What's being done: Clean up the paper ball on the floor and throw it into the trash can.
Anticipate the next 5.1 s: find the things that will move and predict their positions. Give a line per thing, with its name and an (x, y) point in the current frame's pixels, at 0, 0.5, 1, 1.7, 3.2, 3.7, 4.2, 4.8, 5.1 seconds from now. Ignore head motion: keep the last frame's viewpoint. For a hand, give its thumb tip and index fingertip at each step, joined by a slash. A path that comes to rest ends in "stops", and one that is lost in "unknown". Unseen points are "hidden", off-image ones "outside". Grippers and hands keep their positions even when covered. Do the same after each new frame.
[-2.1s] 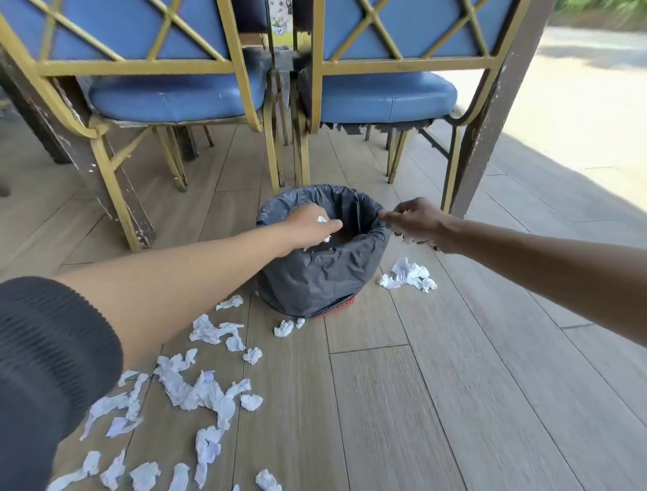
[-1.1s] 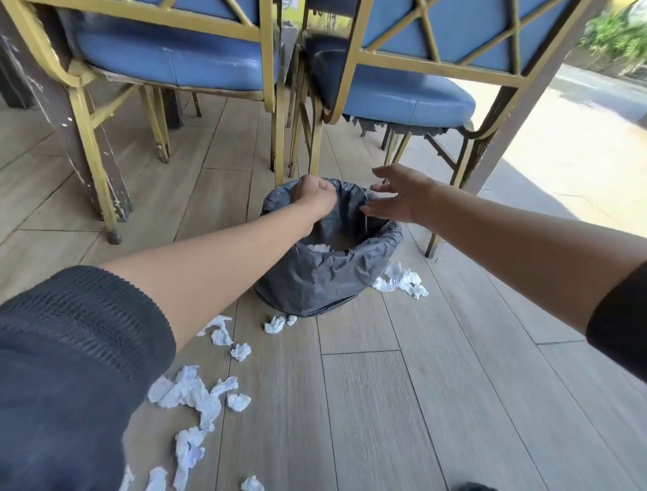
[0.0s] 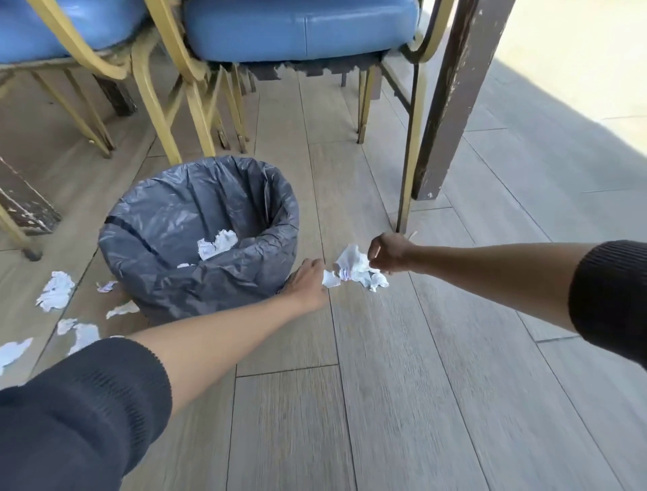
large crumpled white paper: (352, 262) (347, 267) (348, 257) (356, 268) (389, 272) (378, 264) (378, 264) (370, 265) (376, 254)
white paper ball: (375, 280) (375, 280) (366, 263) (381, 278) (403, 302) (403, 302) (402, 301) (345, 297) (343, 286)
left hand: (321, 286)/(322, 273) (328, 294)/(326, 290) (324, 284)/(324, 279) (349, 275)/(344, 262) (346, 276)/(347, 275) (400, 302)/(386, 289) (399, 300)/(394, 301) (353, 302)/(339, 303) (354, 291)/(341, 284)
right hand: (379, 259)/(373, 262) (359, 273)/(346, 262) (340, 285)/(340, 286) (386, 271)/(397, 270) (389, 257)/(403, 269) (411, 258)/(420, 263) (406, 263)/(409, 266) (379, 255)/(379, 259) (386, 256)/(388, 254)

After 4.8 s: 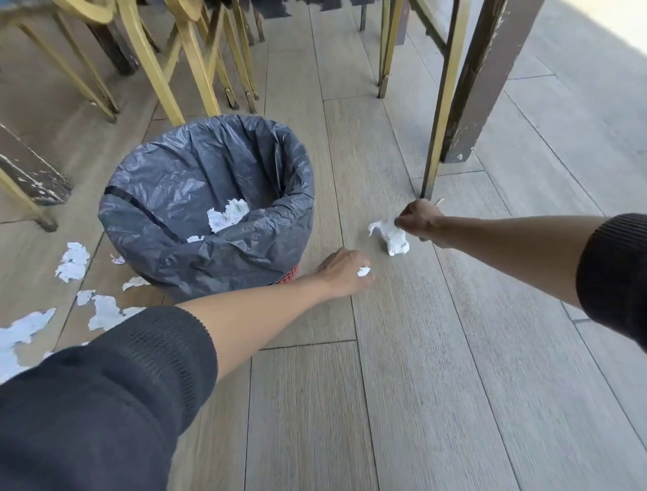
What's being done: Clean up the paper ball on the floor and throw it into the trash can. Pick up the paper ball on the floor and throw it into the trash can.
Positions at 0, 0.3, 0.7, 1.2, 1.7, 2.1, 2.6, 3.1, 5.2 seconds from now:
large crumpled white paper: (391, 237) (398, 225) (398, 211) (341, 144) (224, 166) hidden hidden hidden hidden
white paper ball: (364, 271) (361, 260) (365, 231) (297, 203) (203, 164) (138, 168) hidden hidden hidden
left hand: (372, 276)/(357, 278) (373, 265)/(359, 257) (390, 217)/(370, 236) (331, 142)/(340, 157) (190, 81)/(201, 108) (104, 105)/(136, 137) (2, 127)/(100, 166) (4, 316)/(51, 326) unknown
right hand: (401, 226)/(401, 230) (410, 227)/(412, 225) (371, 184)/(376, 207) (320, 125)/(318, 132) (217, 79)/(244, 112) (167, 94)/(187, 147) (123, 123)/(140, 172) (9, 283)/(54, 291) (121, 433)/(143, 397)

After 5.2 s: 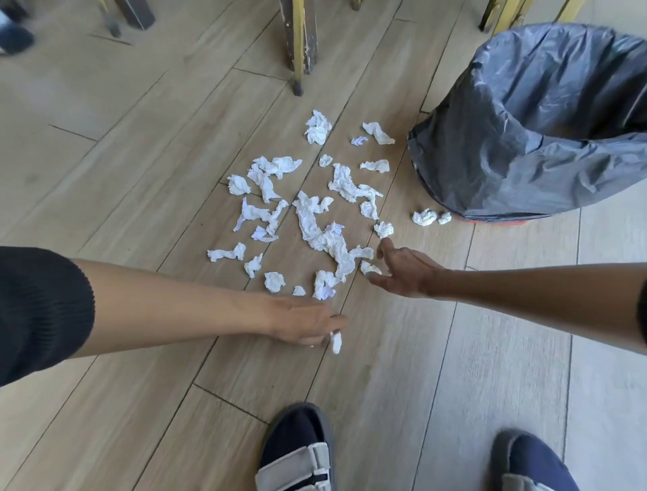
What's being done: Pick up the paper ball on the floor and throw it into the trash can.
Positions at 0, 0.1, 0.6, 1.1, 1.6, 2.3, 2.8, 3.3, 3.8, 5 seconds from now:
twisted white and lilac paper: (325, 284) (325, 284) (319, 293) (323, 287) (312, 284) (301, 293) (303, 284) (321, 265) (337, 247) (477, 52)
long crumpled white tissue: (340, 252) (340, 252) (340, 252) (340, 252) (340, 252) (342, 256) (344, 261) (343, 258) (392, 269) (529, 63)
right hand: (367, 275)/(382, 258) (364, 278)/(380, 258) (387, 270)/(389, 269) (367, 250)/(387, 265) (356, 252)/(370, 242) (342, 233)/(360, 246) (373, 232)/(374, 233) (361, 271)/(360, 262) (381, 266)/(398, 270) (505, 22)/(500, 46)

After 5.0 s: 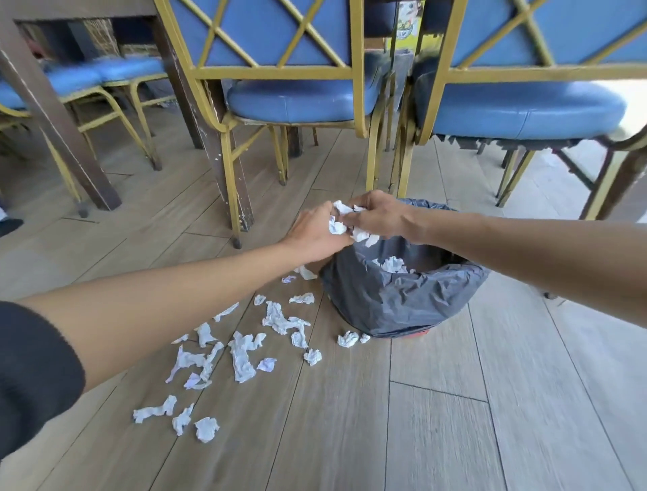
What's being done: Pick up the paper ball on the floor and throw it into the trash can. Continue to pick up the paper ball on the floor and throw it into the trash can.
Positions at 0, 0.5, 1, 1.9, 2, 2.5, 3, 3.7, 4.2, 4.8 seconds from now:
long crumpled white tissue: (362, 233) (428, 236) hidden hidden hidden hidden hidden hidden hidden hidden
white paper ball: (312, 356) (312, 356) (312, 356) (312, 356) (312, 356) (348, 337) (346, 353) hidden hidden hidden
white paper ball: (348, 339) (348, 339) (348, 339) (348, 339) (348, 339) (372, 357) (384, 380) (311, 354) hidden hidden
round white paper wad: (206, 429) (206, 429) (206, 429) (206, 429) (206, 429) (206, 429) (206, 429) (206, 429) (208, 429) (172, 426)
left hand: (353, 235)/(340, 221) (407, 219)/(374, 194) (358, 249)/(360, 235) (287, 340)/(291, 332) (291, 346)/(296, 337) (323, 353)/(342, 332) (342, 354)/(344, 352) (253, 354)/(252, 356) (203, 437)/(212, 415) (157, 420)/(158, 417)
right hand: (338, 215)/(342, 225) (417, 208)/(419, 215) (388, 222)/(389, 225) (369, 368)/(364, 351) (376, 370)/(362, 346) (370, 361)/(371, 357) (378, 382)/(375, 375) (301, 357)/(313, 351) (289, 353)/(303, 363) (241, 356)/(261, 353)

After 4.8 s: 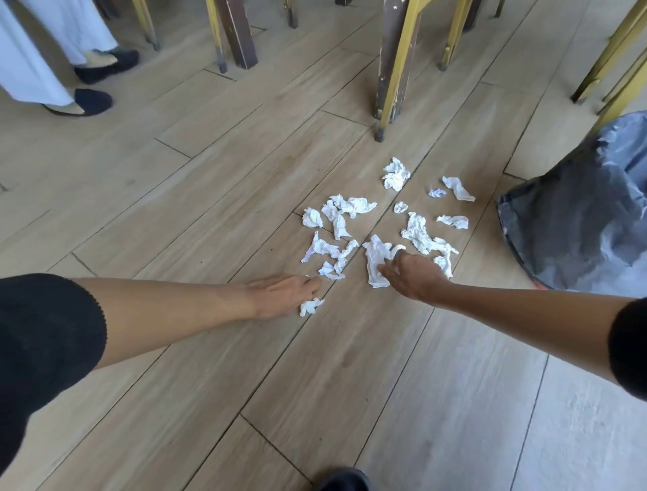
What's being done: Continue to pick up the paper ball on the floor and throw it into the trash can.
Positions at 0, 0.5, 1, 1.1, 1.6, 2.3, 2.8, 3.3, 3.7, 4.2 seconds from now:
round white paper wad: (310, 306) (311, 305) (312, 295) (307, 288) (304, 290) (451, 226) outside hidden hidden hidden
folded white tissue: (377, 261) (372, 267) (401, 304) (403, 298) (428, 305) (516, 239) outside hidden hidden hidden
left hand: (298, 296)/(301, 294) (309, 315)/(302, 301) (318, 294)/(302, 294) (309, 285)/(302, 282) (304, 292)/(294, 289) (454, 244)/(453, 227) outside outside (580, 137)/(587, 149) (375, 197)/(377, 204)
right hand: (382, 264)/(400, 267) (366, 274)/(378, 285) (412, 292)/(414, 294) (408, 285)/(410, 286) (416, 278)/(425, 292) (481, 250)/(487, 255) outside outside outside (472, 206)/(468, 209)

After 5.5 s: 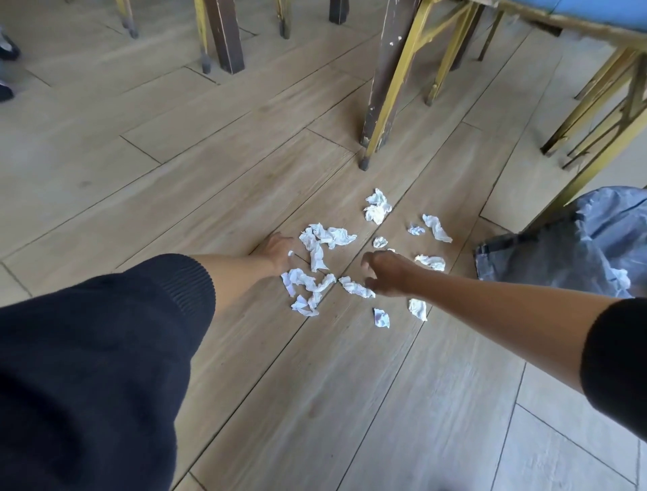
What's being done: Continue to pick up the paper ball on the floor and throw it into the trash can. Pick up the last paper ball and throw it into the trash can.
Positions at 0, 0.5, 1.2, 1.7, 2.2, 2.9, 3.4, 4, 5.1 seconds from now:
crumpled white paper strip: (315, 253) (317, 260) (342, 252) hidden hidden hidden hidden hidden hidden
twisted white and lilac paper: (297, 279) (297, 279) (316, 267) (287, 257) (280, 270) (270, 287) (263, 283) (376, 258) hidden
crumpled white and lilac scrap: (308, 302) (308, 302) (308, 302) (308, 302) (307, 306) (298, 303) (320, 320) hidden hidden
left hand: (281, 258)/(298, 246) (286, 247)/(300, 247) (309, 275)/(296, 270) (281, 261)/(276, 262) (288, 271)/(286, 261) (269, 290)/(262, 290) (273, 280)/(260, 288) (385, 265)/(368, 270) outside
right hand: (368, 278)/(367, 264) (326, 266)/(307, 252) (338, 259)/(349, 262) (328, 262)/(327, 265) (309, 307)/(320, 297) (299, 303)/(307, 285) (313, 318)/(322, 318) (408, 259)/(420, 271) outside

